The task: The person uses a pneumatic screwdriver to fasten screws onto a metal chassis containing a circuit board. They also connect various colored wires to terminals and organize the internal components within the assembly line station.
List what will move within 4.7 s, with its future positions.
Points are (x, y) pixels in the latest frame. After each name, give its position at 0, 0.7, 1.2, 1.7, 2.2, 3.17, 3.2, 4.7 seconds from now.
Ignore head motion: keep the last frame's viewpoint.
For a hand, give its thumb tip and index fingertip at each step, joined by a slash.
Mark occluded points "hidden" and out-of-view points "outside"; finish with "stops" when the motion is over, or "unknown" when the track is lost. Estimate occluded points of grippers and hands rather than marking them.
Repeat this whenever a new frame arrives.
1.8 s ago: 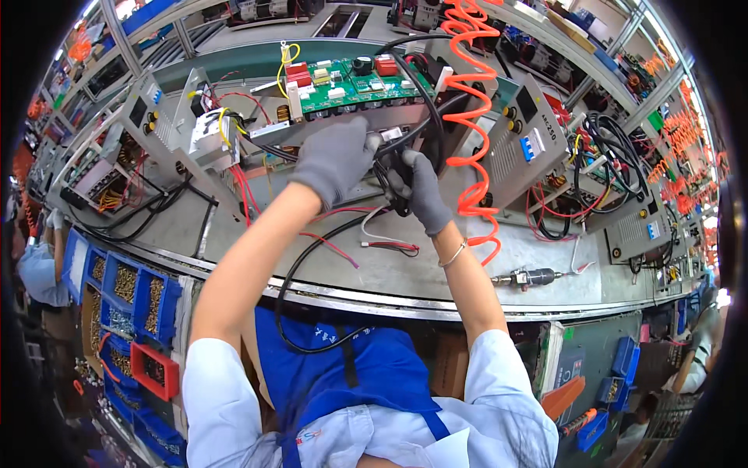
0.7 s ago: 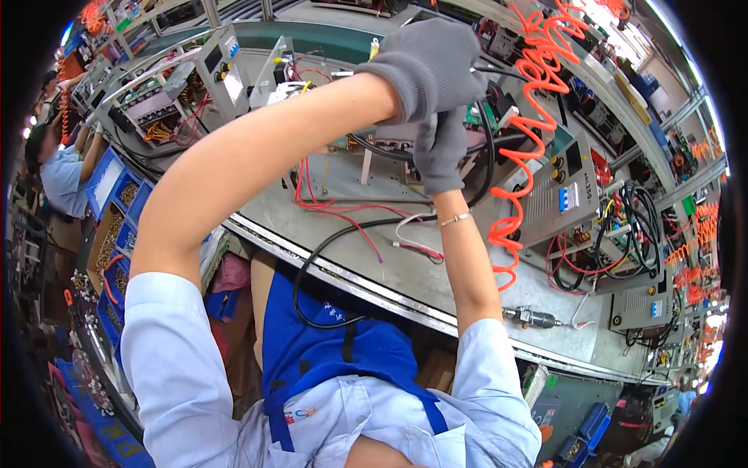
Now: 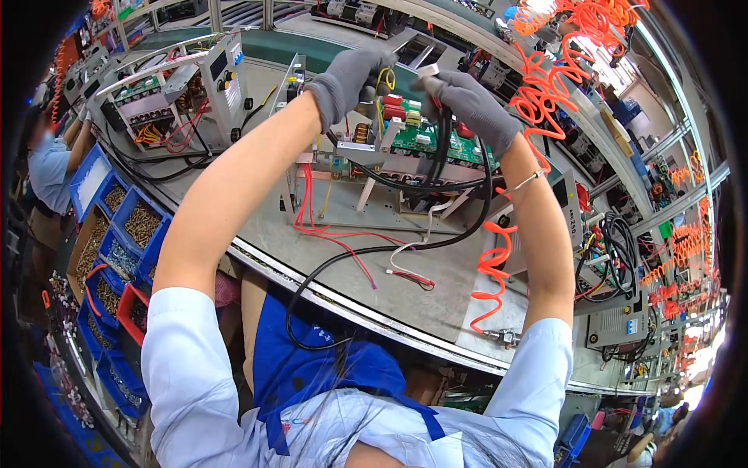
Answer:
short black-sleeved wire bundle with white connector: (443, 135) (452, 149) (449, 149) (429, 138) (409, 139) (425, 144) stops
yellow-green wire with white connector: (383, 88) (374, 159) (376, 161) (381, 173) (360, 162) (414, 153) stops
left hand: (396, 63)/(391, 76) (390, 134)/(388, 130) (386, 135)/(385, 131) (404, 192)/(394, 152) (372, 185)/(374, 153) (311, 220)/(290, 199) (301, 210)/(272, 189) (289, 188)/(284, 176)
right hand: (425, 80)/(415, 91) (411, 112)/(411, 109) (413, 114)/(412, 110) (415, 114)/(415, 112) (422, 124)/(417, 123) (529, 130)/(550, 116) (530, 131)/(551, 119) (535, 168)/(544, 161)

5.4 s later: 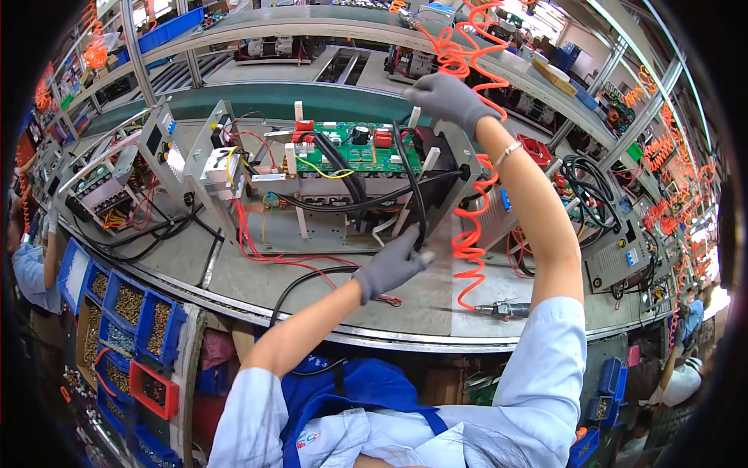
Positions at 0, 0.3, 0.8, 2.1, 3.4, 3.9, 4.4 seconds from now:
rectangular metal plate: hidden hidden hidden (87, 408) (273, 172) (283, 167) (273, 156)
long black power cable: (418, 240) (459, 185) (436, 276) (402, 272) stops
left hand: (426, 254)/(423, 229) (459, 188)/(454, 175) (418, 287)/(422, 270) (92, 441)/(83, 433) (260, 164)/(246, 156) (245, 203)/(247, 182) (244, 226)/(253, 208)
right hand: (412, 100)/(424, 103) (440, 115)/(431, 109) (471, 134)/(479, 128) (229, 313)/(203, 283) (297, 202)/(282, 205) (312, 200)/(294, 206) (273, 169)/(266, 170)

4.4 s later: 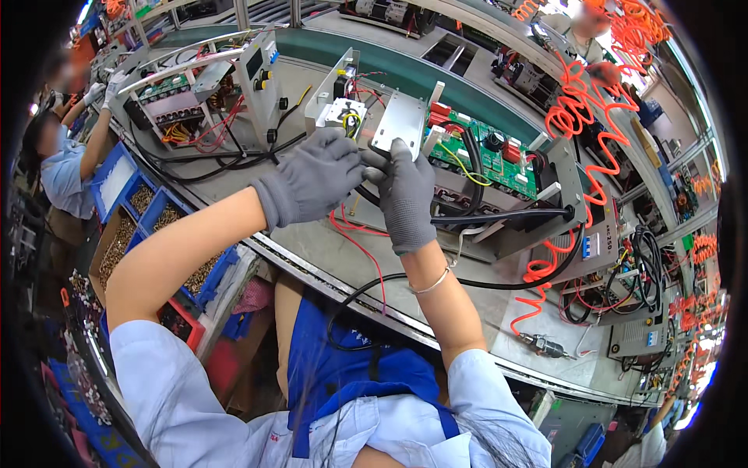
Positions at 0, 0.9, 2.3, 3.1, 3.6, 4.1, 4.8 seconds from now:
pneumatic screwdriver: (546, 346) (546, 346) (533, 366) (553, 349) (545, 369) (557, 350) (515, 32)
left hand: (344, 188)/(361, 173) (347, 159)/(382, 134) (154, 314)/(159, 305) (357, 254)/(369, 259) (369, 258)/(383, 268) (367, 218)/(394, 238) (393, 155)/(395, 170)
right hand: (397, 140)/(385, 138) (529, 324)/(537, 301) (567, 377)/(594, 348) (556, 362)/(593, 297) (551, 380)/(596, 311) (577, 354)/(600, 298) (487, 25)/(492, 6)

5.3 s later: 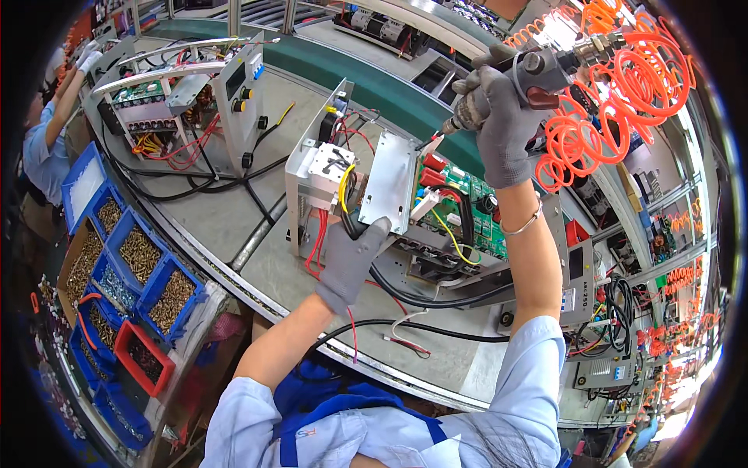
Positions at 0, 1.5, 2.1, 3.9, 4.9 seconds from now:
pneumatic screwdriver: (520, 84) (487, 62) (469, 53) (618, 231) (567, 174)
left hand: (386, 222)/(387, 219) (377, 227)/(377, 228) (378, 229)/(377, 223) (377, 228)/(393, 245) (374, 227)/(392, 251)
right hand: (482, 69)/(490, 51) (457, 59)/(456, 49) (442, 53)/(441, 61) (613, 237)/(618, 165) (533, 159)/(532, 119)

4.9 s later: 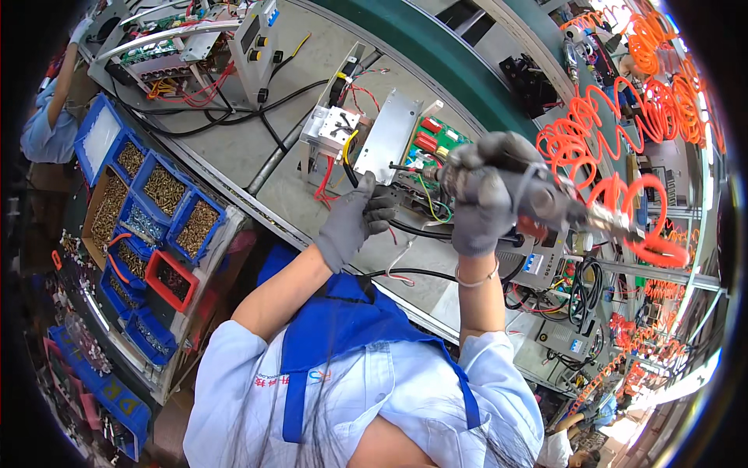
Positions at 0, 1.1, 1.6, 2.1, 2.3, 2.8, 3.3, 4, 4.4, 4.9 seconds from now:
pneumatic screwdriver: (520, 193) (530, 184) (524, 271) (480, 145) (476, 130) (452, 92) (555, 264) (538, 249) (532, 153) (537, 144)
left hand: (371, 174)/(385, 193) (359, 203)/(374, 204) (359, 192)/(375, 201) (328, 187)/(352, 195) (249, 219)/(256, 211) (187, 277)/(183, 276) (166, 269)/(158, 261) (355, 172)/(365, 159) (358, 144)/(384, 145) (365, 144)/(390, 146)
right hand: (491, 176)/(510, 134) (477, 165)/(498, 124) (514, 274)/(535, 206) (435, 123)/(457, 93) (425, 119)/(437, 91) (413, 93)/(417, 63) (542, 260)/(586, 212) (529, 269)/(563, 199) (517, 142)/(526, 94) (536, 132)/(547, 86)

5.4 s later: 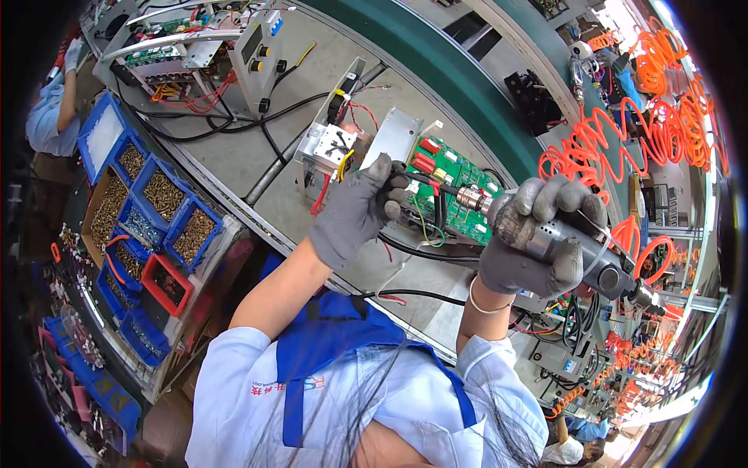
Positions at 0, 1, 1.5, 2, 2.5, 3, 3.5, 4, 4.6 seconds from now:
pneumatic screwdriver: (559, 245) (539, 210) (500, 105) (478, 68) (458, 45) (606, 351) (477, 339) hidden hidden
left hand: (381, 158)/(401, 165) (373, 158)/(384, 171) (373, 192)/(394, 197) (332, 224)/(349, 224) (298, 223)/(316, 228) (313, 252)/(329, 254) (275, 293)/(285, 292) (136, 374)/(134, 377) (147, 373)/(145, 372)
right hand: (569, 259)/(602, 197) (541, 212)/(553, 148) (460, 81)/(483, 61) (442, 57)/(448, 43) (432, 39)/(436, 33) (584, 350)/(606, 296) (468, 335)/(478, 329) (410, 320)/(418, 318) (191, 295)/(192, 280)

